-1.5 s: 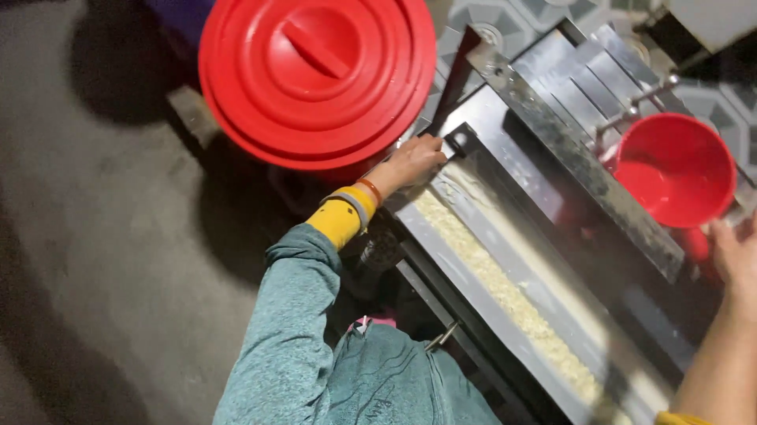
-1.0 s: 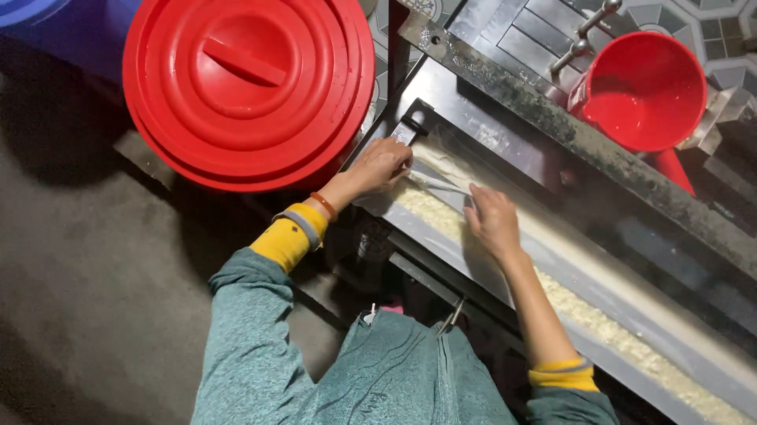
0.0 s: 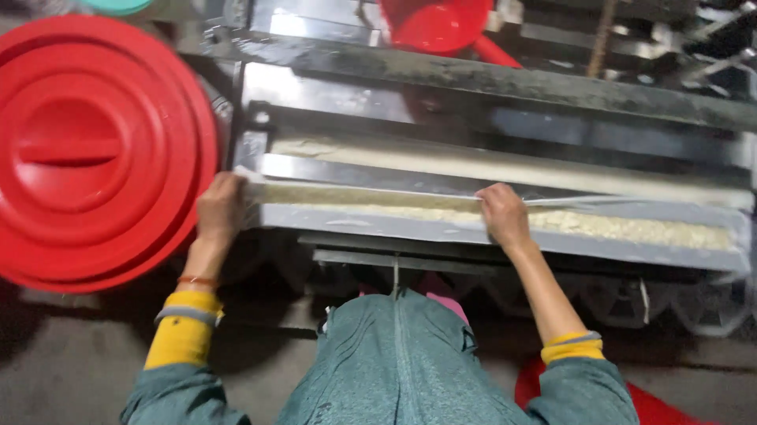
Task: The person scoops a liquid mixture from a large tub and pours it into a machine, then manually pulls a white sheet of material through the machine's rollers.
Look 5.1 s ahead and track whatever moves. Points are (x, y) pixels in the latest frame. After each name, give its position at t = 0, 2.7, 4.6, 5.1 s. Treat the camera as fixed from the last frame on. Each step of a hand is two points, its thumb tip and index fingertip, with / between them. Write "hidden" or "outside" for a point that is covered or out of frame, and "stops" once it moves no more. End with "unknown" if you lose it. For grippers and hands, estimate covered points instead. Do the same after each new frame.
white cloth liner: (485, 217) (466, 215) (432, 213) (431, 210)
left hand: (244, 190)/(247, 185) (254, 160)/(245, 145) unknown
right hand: (475, 199)/(473, 200) outside (731, 245)/(730, 245) (727, 210)/(724, 205)

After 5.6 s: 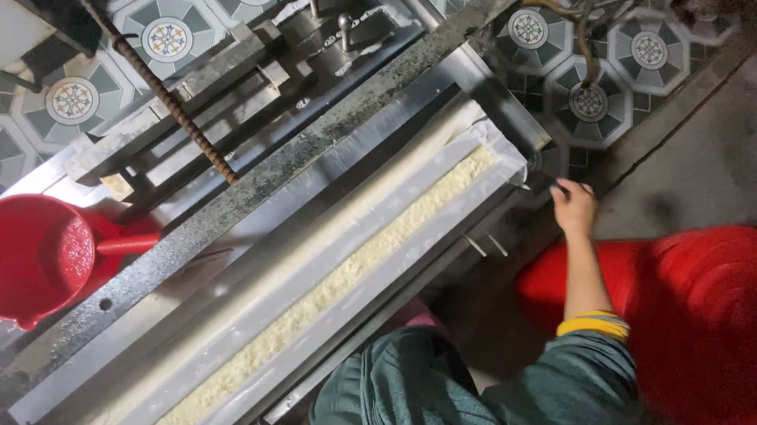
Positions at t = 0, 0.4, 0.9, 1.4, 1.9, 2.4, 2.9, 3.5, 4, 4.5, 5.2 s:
white cloth liner: (305, 307) (340, 280) (371, 252) (335, 279) (296, 313) (315, 299) (313, 304) (322, 302) (315, 314) (261, 358) (261, 362)
left hand: outside/(60, 386) (411, 188)/(409, 187) (495, 131)/(493, 129) (453, 152)/(445, 155) (446, 122)/(449, 113) (445, 152)/(440, 150) (361, 243)/(360, 246) (379, 314)/(377, 297) outside outside outside
right hand: (553, 185)/(558, 176) (514, 154)/(516, 150) (510, 156)/(509, 151) (487, 173)/(487, 170) (504, 131)/(501, 128) (481, 127)/(479, 123) (502, 134)/(503, 134) (525, 153)/(524, 142) (407, 220)/(398, 208) (182, 408)/(169, 394) (322, 342)/(304, 345)

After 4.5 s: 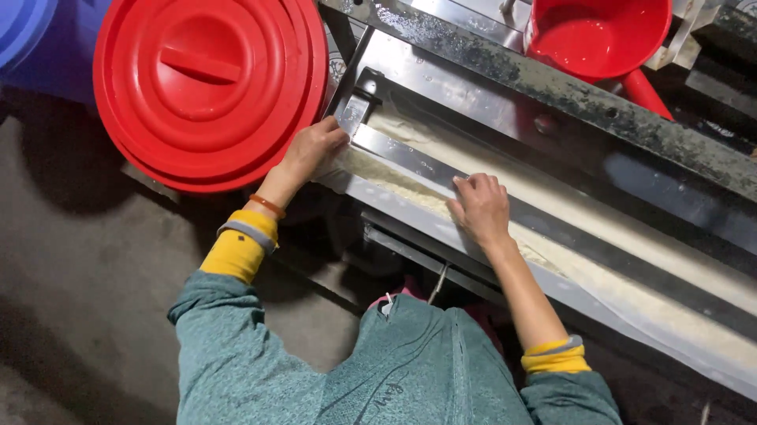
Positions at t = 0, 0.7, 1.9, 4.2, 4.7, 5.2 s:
white cloth liner: (556, 262) (545, 262) (481, 248) (522, 262) (545, 254) (505, 244)
left hand: (343, 146)/(344, 140) (307, 165)/(307, 169) unknown
right hand: (448, 200)/(457, 183) (568, 306)/(556, 290) outside unknown

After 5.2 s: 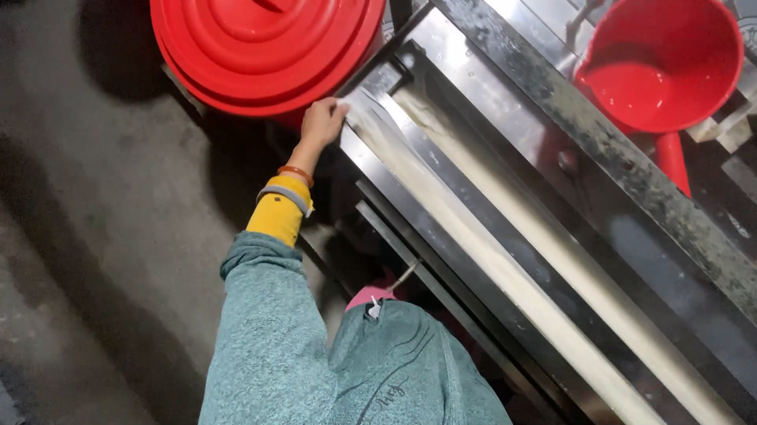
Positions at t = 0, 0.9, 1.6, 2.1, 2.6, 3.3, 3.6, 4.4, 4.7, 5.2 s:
white cloth liner: (497, 266) (496, 267) (507, 282) (512, 285) (552, 320) (527, 297) (509, 288) (507, 290) (508, 283) (495, 274)
left hand: (348, 106)/(342, 96) (351, 118)/(356, 82) (350, 119)/(349, 115) (381, 169)/(389, 162) (354, 122)/(353, 124) (380, 178)/(380, 156) (407, 202)/(411, 171) outside (622, 382)/(657, 378) outside
right hand: (725, 361)/(744, 351) (373, 164)/(354, 144) (363, 140)/(362, 137) (452, 247)/(445, 230) (507, 309)/(499, 293) (479, 291)/(480, 276) (491, 311)/(517, 294) outside outside outside

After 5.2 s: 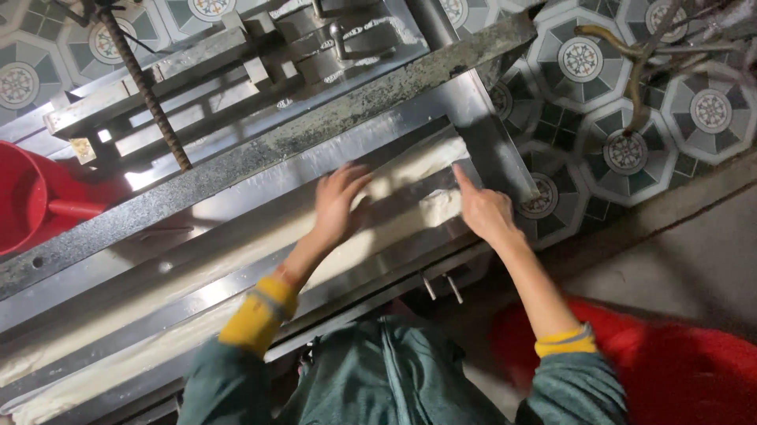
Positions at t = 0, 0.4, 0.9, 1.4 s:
white cloth liner: (225, 262) (234, 261) (225, 265) (209, 273)
left hand: (371, 200)/(373, 179) (465, 153)/(456, 127) (448, 143)/(459, 130) (274, 249)/(272, 230)
right hand: (461, 202)/(451, 176) (454, 187)/(453, 183) (453, 187)/(448, 178) (404, 194)/(411, 169)

